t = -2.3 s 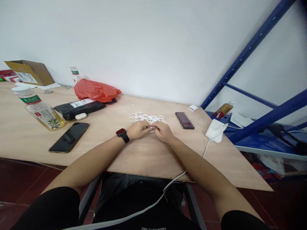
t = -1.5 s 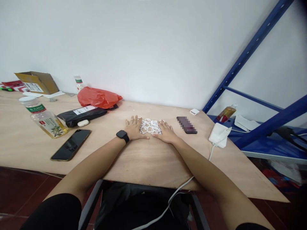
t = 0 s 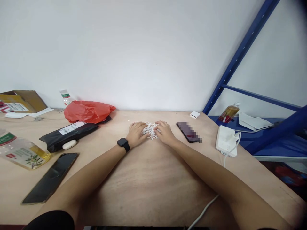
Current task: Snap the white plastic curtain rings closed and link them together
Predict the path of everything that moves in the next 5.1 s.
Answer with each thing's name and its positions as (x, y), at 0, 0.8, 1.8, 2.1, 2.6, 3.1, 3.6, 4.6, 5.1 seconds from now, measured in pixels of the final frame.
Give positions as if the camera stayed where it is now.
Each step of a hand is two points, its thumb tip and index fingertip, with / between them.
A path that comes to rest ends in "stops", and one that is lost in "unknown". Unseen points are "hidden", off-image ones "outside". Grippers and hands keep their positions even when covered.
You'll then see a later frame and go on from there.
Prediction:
white plastic curtain ring: hidden (145, 149) (143, 156) (144, 163) (139, 173) stops
white plastic curtain ring: hidden hidden hidden hidden (158, 138) (143, 152) (145, 156) (143, 167) (141, 174)
left hand: (149, 134)/(148, 126) (147, 149)/(148, 148) (144, 150)/(145, 150) (145, 161)/(146, 161) (150, 159)/(148, 158) (147, 151)/(146, 148) (147, 151)/(150, 149) (146, 161)/(148, 161) (151, 175)/(149, 169)
right hand: (155, 130)/(153, 131) (149, 148)/(148, 146) (153, 144)/(151, 143) (162, 138)/(159, 133) (160, 138)/(159, 136) (147, 150)/(146, 148) (150, 148)/(148, 149) (155, 142)/(153, 135) (156, 143)/(151, 139)

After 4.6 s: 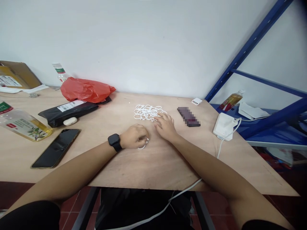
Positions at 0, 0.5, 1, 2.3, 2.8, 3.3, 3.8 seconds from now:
white plastic curtain ring: (146, 140) (144, 145) (140, 147) stops
white plastic curtain ring: hidden (154, 122) (148, 125) (146, 131) (142, 141) (138, 143) (138, 143)
white plastic curtain ring: hidden hidden hidden hidden (153, 121) (146, 126) (147, 130)
left hand: (146, 140)/(148, 139) (150, 150)/(149, 146) (148, 128)/(146, 125) (146, 130)/(147, 129) (150, 145)/(148, 144) (143, 122)/(147, 119) (148, 130)/(148, 129)
right hand: (155, 124)/(153, 118) (156, 125)/(151, 122) (151, 126)/(148, 123) (154, 125)/(152, 124) (154, 126)/(152, 123) (150, 130)/(148, 131) (150, 129)/(148, 129)

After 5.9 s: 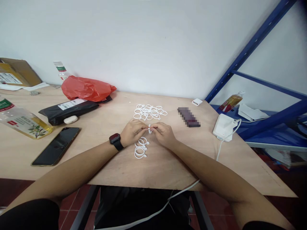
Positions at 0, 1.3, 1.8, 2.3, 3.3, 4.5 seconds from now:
white plastic curtain ring: (150, 130) (145, 140) hidden hidden hidden hidden
white plastic curtain ring: hidden (154, 122) (147, 129) (147, 131) (145, 135) (146, 137)
left hand: (148, 130)/(149, 130) (150, 143)/(150, 142) (150, 134)/(151, 124) (150, 132)/(150, 127) (151, 137)/(148, 136) (149, 129)/(147, 131)
right hand: (151, 128)/(149, 129) (157, 123)/(156, 119) (151, 128)/(150, 126) (151, 128)/(149, 128) (156, 126)/(152, 121) (150, 128)/(149, 130)

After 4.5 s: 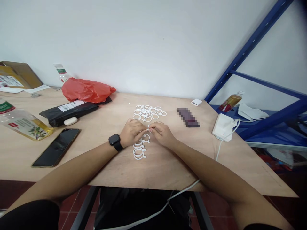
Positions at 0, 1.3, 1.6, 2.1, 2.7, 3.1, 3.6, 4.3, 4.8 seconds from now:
white plastic curtain ring: (149, 127) (148, 128) (149, 133) (151, 135) (152, 138) stops
white plastic curtain ring: hidden hidden hidden hidden (141, 119) (148, 128) (148, 129) (149, 130) (144, 133)
left hand: (147, 130)/(146, 131) (147, 129)/(147, 129) (148, 131)/(148, 128) (138, 121)/(139, 114) (138, 121)/(140, 120) (148, 129)/(149, 127) (148, 130)/(148, 128) (148, 128)/(148, 128) (143, 132)/(145, 131)
right hand: (149, 129)/(148, 131) (149, 130)/(146, 128) (150, 130)/(146, 131) (154, 126)/(149, 126) (150, 130)/(146, 129) (150, 129)/(147, 127) (151, 129)/(147, 129) (151, 127)/(148, 129) (156, 123)/(153, 116)

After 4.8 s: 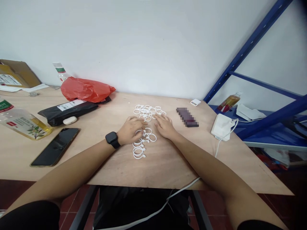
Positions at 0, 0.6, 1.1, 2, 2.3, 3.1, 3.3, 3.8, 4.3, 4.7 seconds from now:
white plastic curtain ring: (154, 117) (155, 123) (147, 127) (149, 126) (148, 131) (148, 133) hidden hidden hidden hidden
white plastic curtain ring: hidden hidden hidden hidden (141, 118) (143, 121) (148, 124) (148, 127) (143, 128) (143, 134)
left hand: (142, 131)/(145, 131) (147, 133)/(146, 132) (146, 129)/(147, 126) (148, 128)/(147, 127) (142, 122)/(145, 119) (143, 123)/(142, 123) (146, 126)/(146, 126) (148, 128)/(148, 128) (145, 126)/(145, 126) (149, 135)/(148, 135)
right hand: (156, 123)/(153, 116) (156, 124)/(154, 122) (149, 128)/(146, 126) (151, 127)/(148, 128) (150, 127)/(148, 128) (150, 127)/(147, 125) (149, 128)/(148, 125) (150, 128)/(147, 128) (152, 123)/(148, 121) (152, 126)/(147, 120)

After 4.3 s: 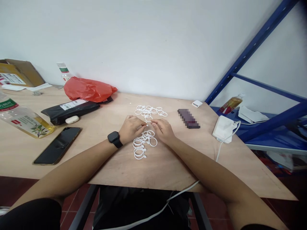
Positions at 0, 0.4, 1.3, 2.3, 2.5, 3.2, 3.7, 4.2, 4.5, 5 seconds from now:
white plastic curtain ring: (149, 119) (150, 119) (149, 129) (149, 127) (149, 125) (145, 131) (144, 132) hidden hidden hidden
white plastic curtain ring: hidden hidden (164, 114) (164, 114) (164, 114) (163, 114) (160, 119) (159, 118) (154, 120) (150, 122)
left hand: (146, 126)/(146, 126) (150, 136)/(149, 136) (147, 127)/(146, 126) (149, 130)/(148, 130) (148, 128)/(148, 127) (143, 131)/(145, 130) (148, 131)/(147, 130) (148, 131)/(147, 130) (147, 129)/(147, 127) (149, 128)/(149, 121)
right hand: (153, 124)/(149, 121) (153, 126)/(148, 120) (151, 129)/(150, 129) (151, 130)/(147, 130) (151, 129)/(148, 128) (161, 122)/(161, 114) (161, 123)/(159, 118) (161, 120)/(156, 116) (159, 120)/(154, 117) (155, 121)/(152, 116)

